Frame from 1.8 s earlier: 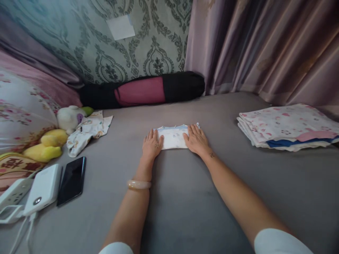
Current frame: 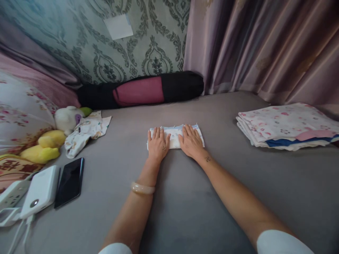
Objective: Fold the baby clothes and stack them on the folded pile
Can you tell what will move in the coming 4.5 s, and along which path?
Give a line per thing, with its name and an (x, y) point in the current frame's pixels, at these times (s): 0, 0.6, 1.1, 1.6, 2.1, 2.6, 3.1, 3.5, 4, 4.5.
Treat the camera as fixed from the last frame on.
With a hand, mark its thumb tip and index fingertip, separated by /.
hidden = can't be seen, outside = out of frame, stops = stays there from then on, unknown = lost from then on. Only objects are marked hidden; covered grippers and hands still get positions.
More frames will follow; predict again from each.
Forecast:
left hand: (169, 136)/(164, 129) (168, 133)/(166, 129) (135, 130)/(144, 129) (128, 136)/(138, 131) (128, 136)/(136, 132) (126, 136)/(135, 132) (123, 137)/(131, 132) (120, 138)/(128, 133) (133, 127)/(144, 127) (152, 126)/(158, 128)
right hand: (179, 135)/(183, 127) (178, 136)/(180, 128) (170, 138)/(172, 130) (163, 138)/(165, 131) (156, 140)/(160, 131) (151, 138)/(155, 129) (148, 136)/(153, 128) (145, 140)/(149, 131) (155, 140)/(158, 131) (164, 136)/(167, 128)

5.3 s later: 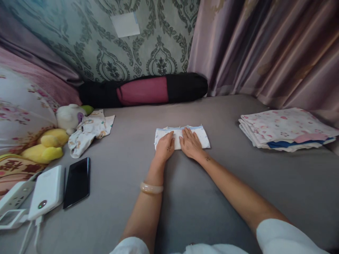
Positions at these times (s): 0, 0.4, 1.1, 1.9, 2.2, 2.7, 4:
white baby garment with pale blue trim: (181, 138) (181, 138) (181, 138) (181, 138) (181, 138) (183, 138) (185, 121)
left hand: (178, 139)/(176, 134) (175, 140)/(178, 137) (175, 140)/(177, 136) (183, 149)/(177, 135) (184, 150)/(177, 135) (164, 135)/(167, 131) (160, 118)/(162, 117)
right hand: (181, 137)/(183, 130) (183, 136)/(186, 129) (188, 136)/(191, 128) (183, 135)/(185, 127) (182, 136)/(184, 128) (194, 130)/(193, 129) (208, 117)/(204, 115)

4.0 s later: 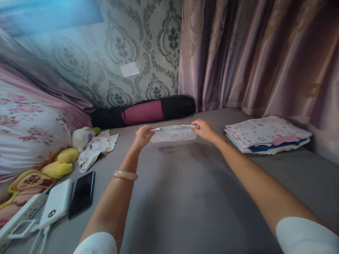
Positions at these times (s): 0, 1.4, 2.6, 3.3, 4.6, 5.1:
white baby garment with pale blue trim: (174, 133) (174, 153) stops
left hand: (153, 133)/(155, 131) (171, 152)/(172, 145) (169, 152)/(167, 147) (166, 152)/(162, 148) (138, 150)/(143, 150) (136, 152)/(140, 151)
right hand: (193, 129)/(190, 128) (175, 152)/(173, 145) (178, 151)/(179, 144) (181, 151)/(183, 144) (179, 150)/(181, 144) (170, 151)/(174, 144)

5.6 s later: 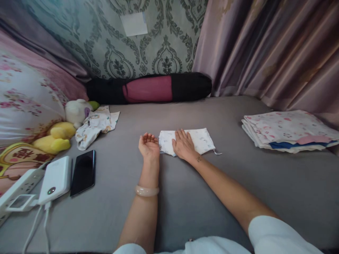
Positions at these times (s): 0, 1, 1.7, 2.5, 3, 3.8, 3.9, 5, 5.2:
white baby garment with pale blue trim: (186, 141) (186, 141) (186, 141) (186, 141) (186, 141) (189, 143) (189, 142) (189, 143) (209, 138)
left hand: (142, 135)/(147, 135) (141, 135)/(144, 135) (151, 129)/(156, 132) (178, 140)/(177, 134) (183, 144)/(182, 136) (167, 138)/(164, 135) (165, 138)/(162, 136) unknown
right hand: (173, 140)/(176, 131) (160, 140)/(162, 131) (168, 141)/(170, 132) (180, 138)/(182, 131) (187, 137)/(189, 129) (209, 131)/(205, 132) (211, 131)/(207, 133) (207, 138)/(206, 139) (221, 133)/(220, 133)

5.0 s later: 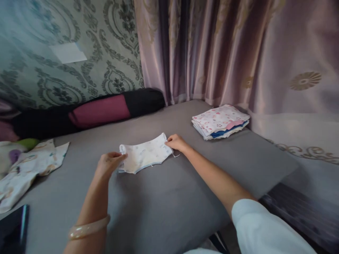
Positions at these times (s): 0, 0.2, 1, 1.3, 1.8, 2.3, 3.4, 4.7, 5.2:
white baby garment with pale blue trim: (146, 154) (157, 145) (234, 105) (239, 104) (236, 104) (227, 110) (233, 120) stops
white lion-print baby shirt: (29, 168) (29, 168) (29, 168) (29, 168) (29, 168) (29, 168) (29, 168) (30, 164) (34, 160)
right hand: (167, 144)/(167, 144) (175, 136)/(175, 136) (235, 101)/(237, 97) (240, 103)/(243, 97) (238, 108)/(240, 102) (231, 110)/(235, 105) unknown

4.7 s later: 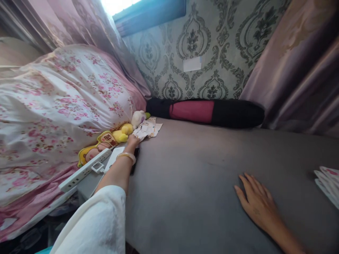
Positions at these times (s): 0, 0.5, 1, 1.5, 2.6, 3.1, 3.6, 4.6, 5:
white lion-print baby shirt: (147, 129) (150, 128) (158, 130) (188, 141) (209, 143) (241, 156) (258, 167) (239, 143) (233, 157)
left hand: (141, 139)/(139, 139) (146, 133)/(146, 134) (166, 122)/(163, 123) (198, 123)/(196, 121) (194, 124)/(194, 120) (196, 133)/(193, 133) (195, 121)/(194, 122) (198, 111)/(193, 112) (190, 109)/(192, 111)
right hand: (238, 189)/(240, 177) (238, 188)/(240, 178) (238, 188)/(240, 177) (236, 186)/(234, 178) (228, 147)/(227, 147) (273, 134)/(274, 136) (319, 137)/(317, 139) (330, 120)/(325, 124) (335, 124)/(318, 125)

